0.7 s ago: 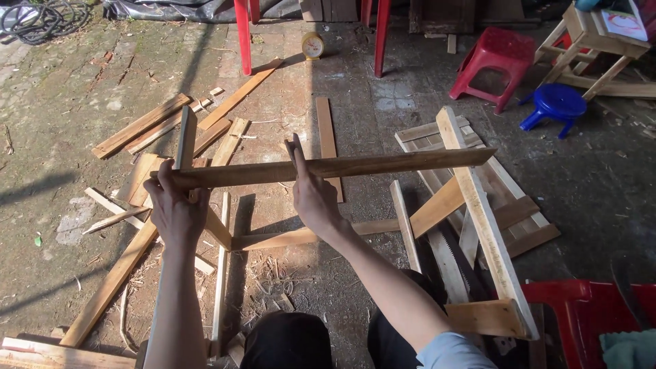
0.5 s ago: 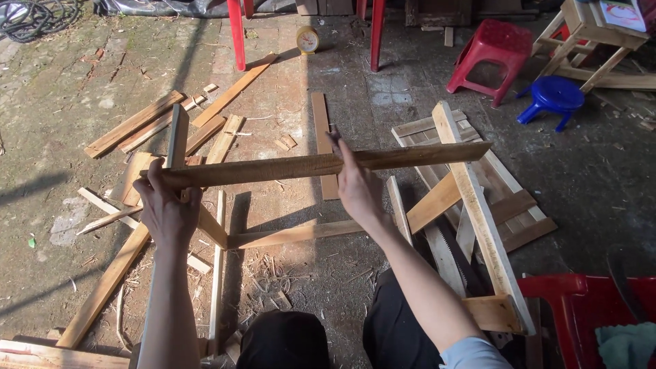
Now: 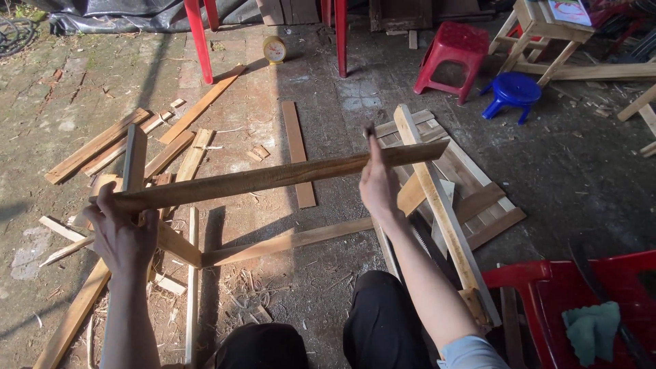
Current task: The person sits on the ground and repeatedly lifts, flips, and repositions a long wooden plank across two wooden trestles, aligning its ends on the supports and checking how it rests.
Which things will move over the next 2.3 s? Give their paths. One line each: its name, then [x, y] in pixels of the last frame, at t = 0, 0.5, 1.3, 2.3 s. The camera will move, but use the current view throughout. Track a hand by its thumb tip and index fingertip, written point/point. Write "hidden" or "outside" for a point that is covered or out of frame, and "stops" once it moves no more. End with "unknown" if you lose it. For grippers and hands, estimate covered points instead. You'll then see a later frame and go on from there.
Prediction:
long wooden plank: [287, 175] [285, 176] [303, 175] [289, 179]
small dark stick-like tool: [370, 136] [414, 134] hidden [353, 141]
right hand: [374, 163]/[375, 132] [411, 161]/[416, 134] [147, 214]/[139, 177] [347, 167]/[348, 136]

